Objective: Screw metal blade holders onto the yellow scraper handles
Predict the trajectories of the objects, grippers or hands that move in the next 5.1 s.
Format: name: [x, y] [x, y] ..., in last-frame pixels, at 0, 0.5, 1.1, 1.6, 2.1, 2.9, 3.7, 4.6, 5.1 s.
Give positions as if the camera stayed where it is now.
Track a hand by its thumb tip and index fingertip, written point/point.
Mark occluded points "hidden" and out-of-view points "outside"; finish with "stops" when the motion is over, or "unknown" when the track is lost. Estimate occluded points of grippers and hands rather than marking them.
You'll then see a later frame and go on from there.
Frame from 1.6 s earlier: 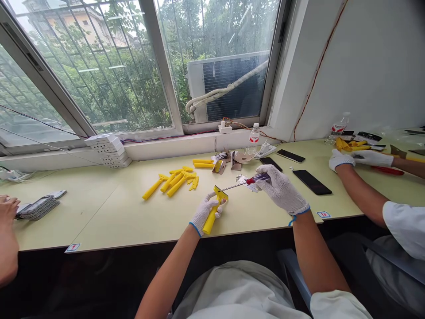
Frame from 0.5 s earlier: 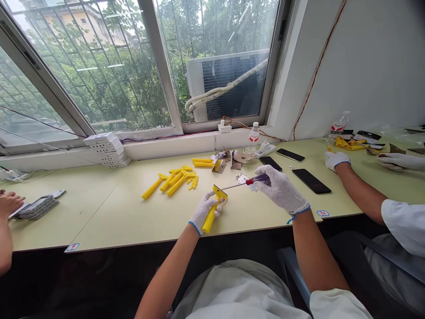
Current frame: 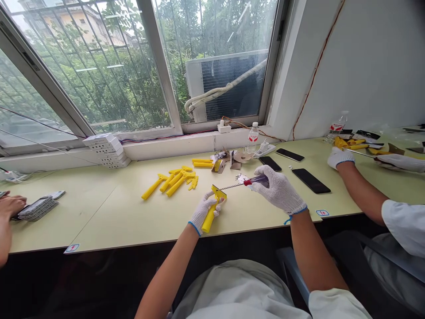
right hand: [253, 178]/[255, 174] [247, 182]/[247, 175] [252, 178]/[252, 168] [252, 175]/[253, 164] [254, 177]/[254, 171] [254, 178]/[254, 174] [254, 176]/[254, 171] stops

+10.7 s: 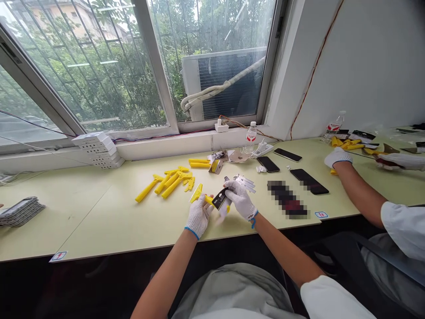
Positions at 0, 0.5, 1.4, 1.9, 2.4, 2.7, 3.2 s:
yellow scraper with metal blade holder: [207, 199] [204, 196] [203, 194] [206, 196] [203, 191] [203, 187] [211, 190]
black and white cardboard sleeve: [221, 202] [218, 205] [221, 201] [220, 202] [219, 203] [217, 200] [201, 191]
left hand: [206, 192]/[206, 194] [205, 192]/[203, 194] [204, 193]/[198, 188] [207, 194]/[204, 190] [212, 196]/[216, 196] [221, 202]/[223, 202] [207, 196]/[206, 192]

